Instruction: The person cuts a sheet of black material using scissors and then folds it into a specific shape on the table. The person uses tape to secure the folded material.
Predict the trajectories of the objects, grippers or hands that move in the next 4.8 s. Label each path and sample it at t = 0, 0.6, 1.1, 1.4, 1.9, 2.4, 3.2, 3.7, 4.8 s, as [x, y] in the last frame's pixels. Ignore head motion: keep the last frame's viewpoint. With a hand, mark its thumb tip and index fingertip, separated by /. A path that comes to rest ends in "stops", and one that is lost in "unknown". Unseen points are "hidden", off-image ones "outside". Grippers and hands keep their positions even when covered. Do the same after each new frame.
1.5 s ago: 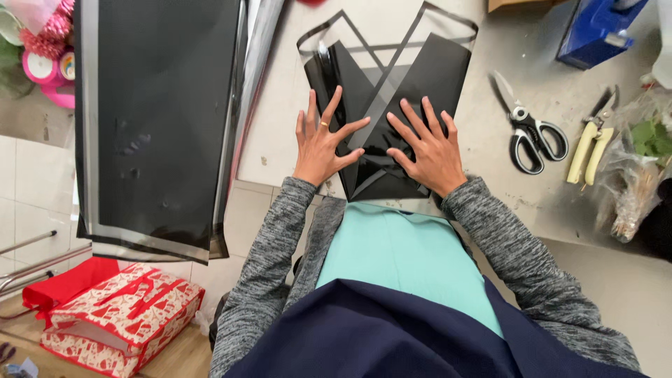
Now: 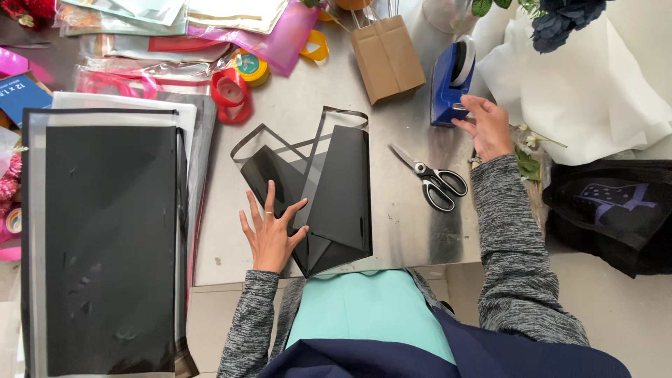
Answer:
small piece of clear tape: hidden [462, 107] [463, 134] [372, 179] [296, 213] [292, 214] [292, 217] [288, 207] [294, 213]
left hand: [307, 226]/[304, 202] [306, 226]/[304, 202] [307, 229]/[306, 202] [307, 229]/[304, 202] [306, 229]/[298, 204] [304, 228]/[296, 203] [304, 228]/[283, 188] [305, 227]/[273, 184] [304, 228]/[274, 185]
right hand: [464, 98]/[464, 98] [458, 111]/[459, 120] [446, 126]/[454, 125] [352, 186]/[350, 182] [289, 222]/[295, 219] [286, 218]/[298, 219] [287, 217]/[298, 216] [285, 215]/[294, 199] [293, 217]/[296, 206]

